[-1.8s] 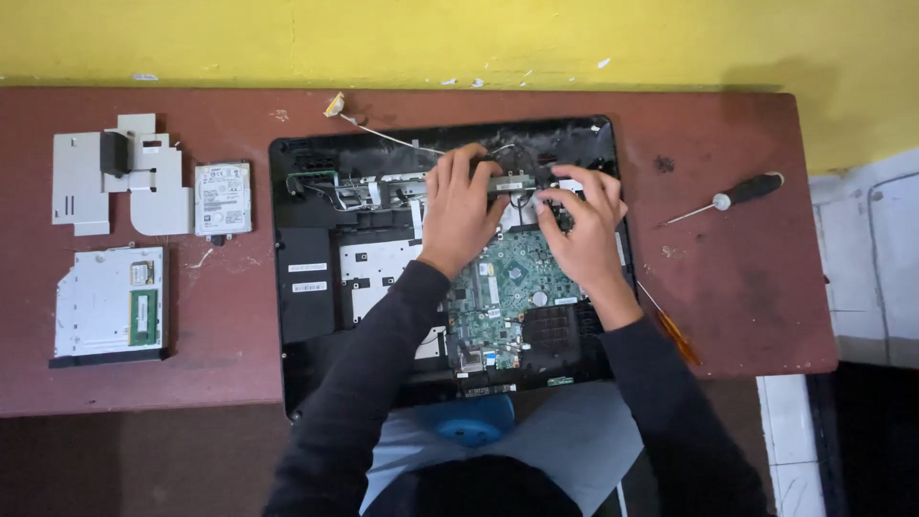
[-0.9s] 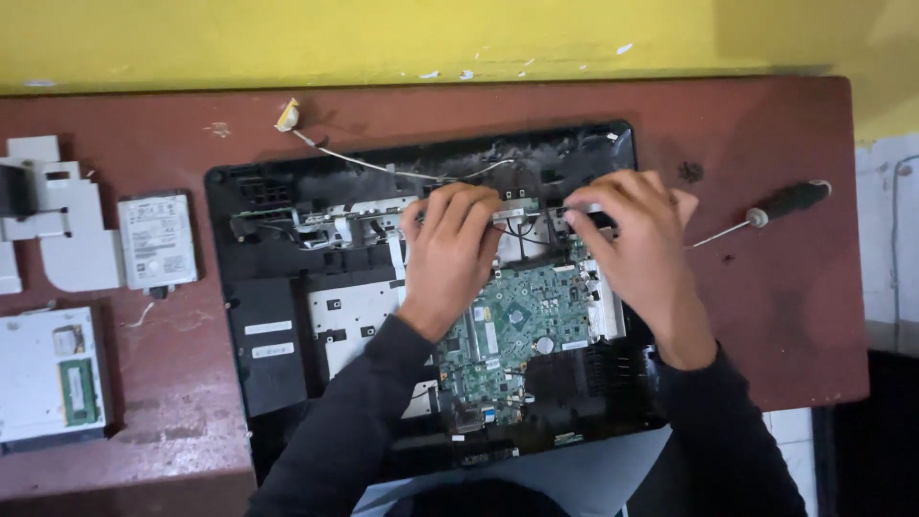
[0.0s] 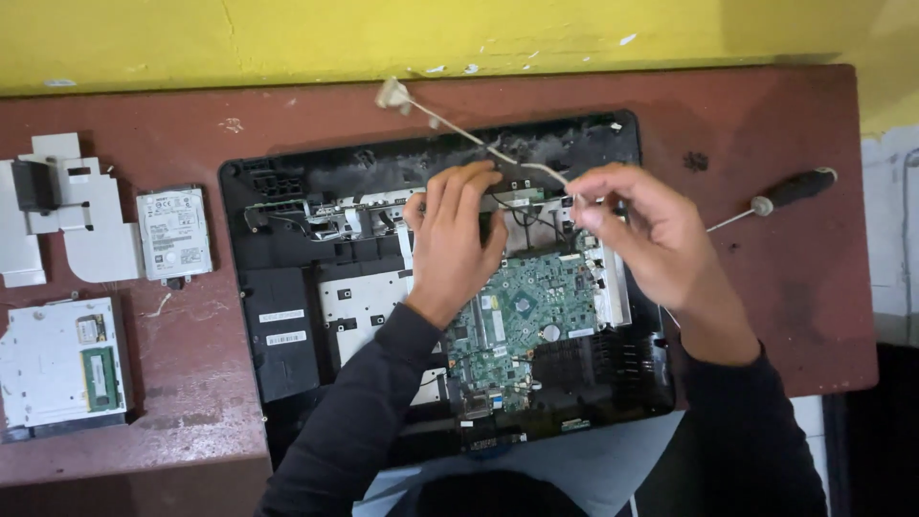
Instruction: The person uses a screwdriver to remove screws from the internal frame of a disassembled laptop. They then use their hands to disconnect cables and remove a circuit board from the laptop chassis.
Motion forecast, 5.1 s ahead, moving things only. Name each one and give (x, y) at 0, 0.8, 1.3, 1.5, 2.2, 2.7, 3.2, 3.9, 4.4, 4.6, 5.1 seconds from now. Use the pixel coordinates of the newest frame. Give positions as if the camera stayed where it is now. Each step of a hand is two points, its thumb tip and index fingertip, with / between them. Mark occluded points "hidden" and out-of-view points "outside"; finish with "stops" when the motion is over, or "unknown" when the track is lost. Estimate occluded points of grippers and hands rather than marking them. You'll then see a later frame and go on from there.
white and black cable with yellow connector: (503, 155) (538, 313) (521, 322) (521, 322) (521, 322) (521, 322) (525, 330) (524, 326) stops
left hand: (496, 211)/(498, 181) (518, 222)/(516, 190) (412, 346)/(426, 296) (422, 383)/(423, 292) (495, 224)/(500, 192) (496, 222)/(493, 190) (497, 225)/(493, 196) stops
right hand: (585, 218)/(569, 189) (612, 361)/(590, 355) (629, 322)/(619, 303) (623, 260)/(606, 241) (550, 299)/(548, 248) (554, 278)/(555, 249) (597, 239)/(601, 241) (613, 237)/(610, 227) (594, 241)/(597, 210) (593, 240)/(602, 205) (545, 221)/(558, 222)

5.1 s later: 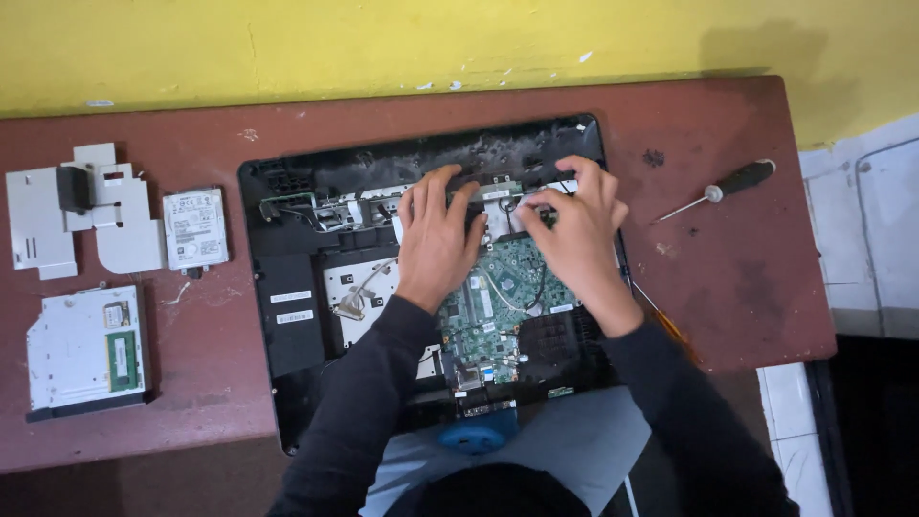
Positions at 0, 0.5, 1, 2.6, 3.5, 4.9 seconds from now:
orange-handled screwdriver: (666, 325) (666, 325) (666, 325) hidden (488, 94) (478, 137)
left hand: (482, 216)/(474, 190) (482, 215)/(473, 188) (485, 219)/(468, 197) (465, 202)/(450, 176) (461, 201)/(451, 182) (463, 205)/(432, 166)
right hand: (524, 210)/(536, 211) (514, 211)/(526, 215) (643, 260)/(650, 250) unknown

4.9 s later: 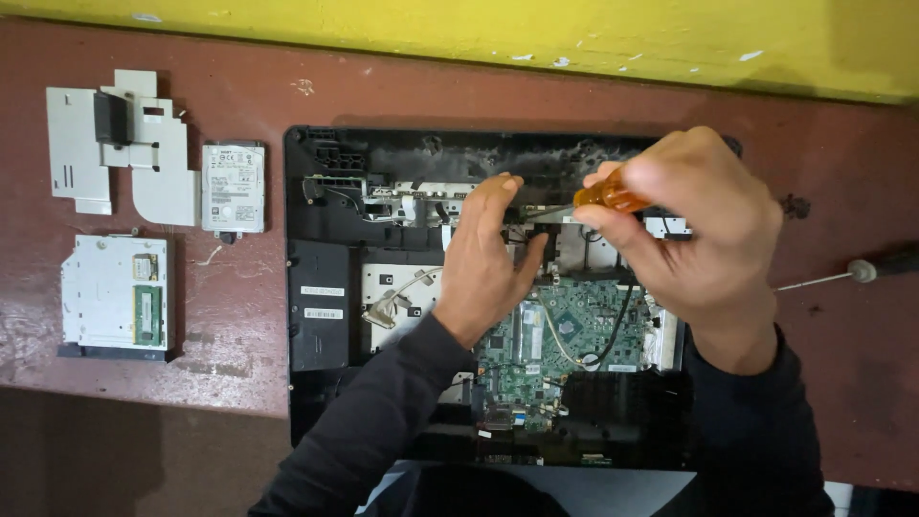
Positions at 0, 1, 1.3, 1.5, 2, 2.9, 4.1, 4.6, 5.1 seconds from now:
orange-handled screwdriver: (596, 200) (554, 201) (553, 230) (587, 224) (605, 238) (596, 226) (565, 241) (626, 207) (610, 219)
right hand: (581, 214)/(633, 182) (612, 187)/(566, 144) (615, 216)/(582, 202) (637, 218)/(608, 207) (662, 233)/(630, 225) (673, 224)/(625, 221) (649, 234)/(599, 216) (689, 218)/(676, 157) (678, 200)/(607, 194)

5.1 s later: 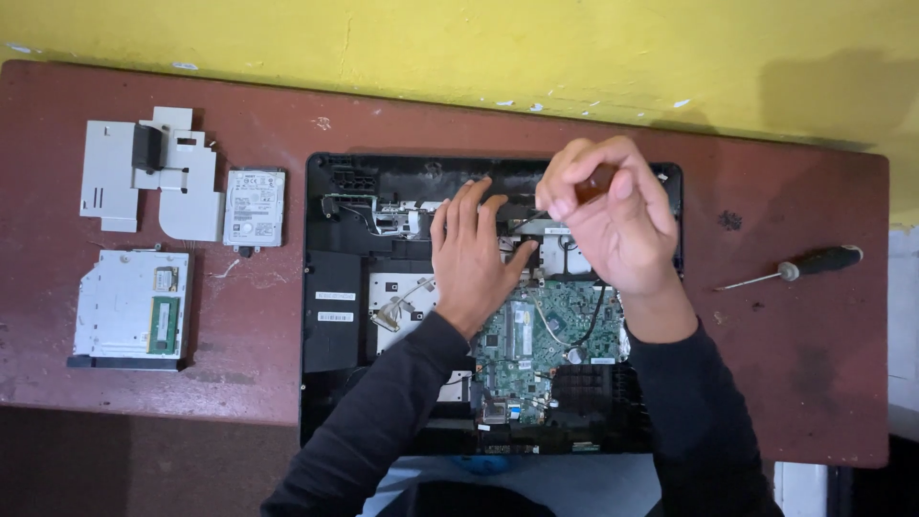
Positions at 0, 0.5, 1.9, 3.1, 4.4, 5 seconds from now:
orange-handled screwdriver: (582, 194) (558, 208) (572, 204) (575, 204) (569, 212) (569, 200)
right hand: (630, 177)/(578, 179) (599, 209)/(569, 187) (593, 216)/(572, 186) (616, 203)/(579, 170) (628, 190)/(557, 198) (624, 186)/(595, 166)

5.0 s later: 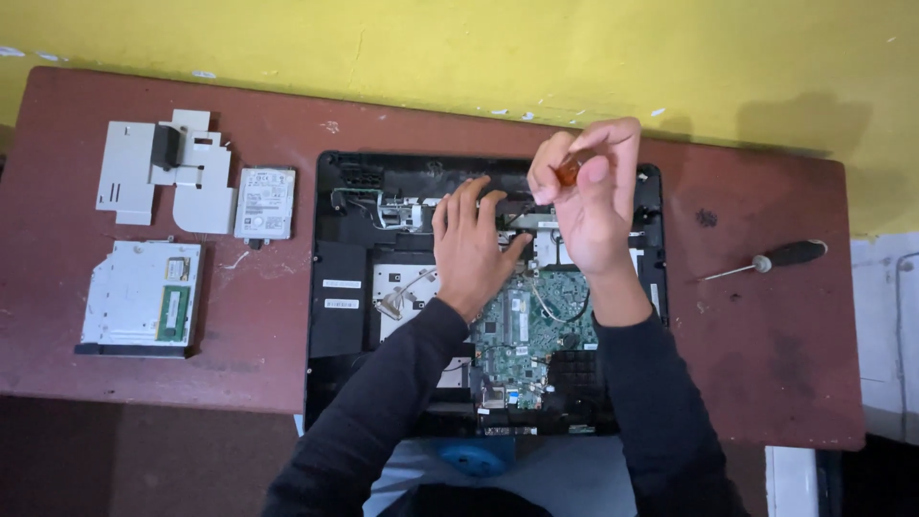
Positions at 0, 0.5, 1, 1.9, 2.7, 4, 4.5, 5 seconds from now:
orange-handled screwdriver: (563, 175) (565, 173) (560, 172) (555, 177) (564, 169) (601, 186) (596, 186) (581, 199)
right hand: (609, 158)/(584, 146) (627, 152)/(565, 166) (602, 140)/(562, 134) (592, 151)/(565, 152) (583, 162)/(569, 146) (668, 190)/(601, 157) (648, 182)/(585, 158) (611, 203)/(593, 179)

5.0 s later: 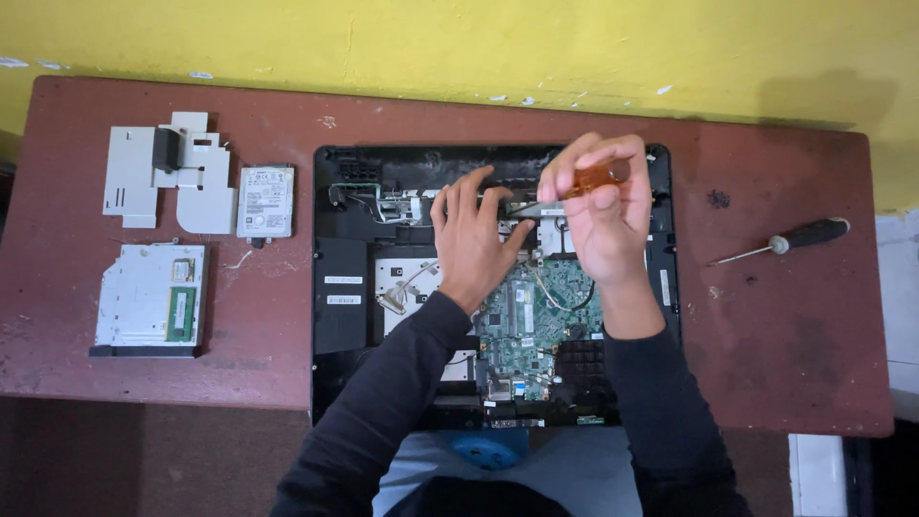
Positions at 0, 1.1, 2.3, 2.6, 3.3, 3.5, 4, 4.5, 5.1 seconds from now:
orange-handled screwdriver: (579, 185) (594, 173) (567, 163) (572, 157) (564, 166) (567, 161) (559, 166) (569, 163) (555, 170)
right hand: (610, 188)/(591, 163) (633, 174)/(604, 137) (557, 169)/(624, 108) (576, 167)/(635, 107) (555, 174)/(629, 110) (554, 173)/(634, 113) (547, 176)/(617, 122) (564, 172)/(633, 103) (537, 185)/(608, 128)

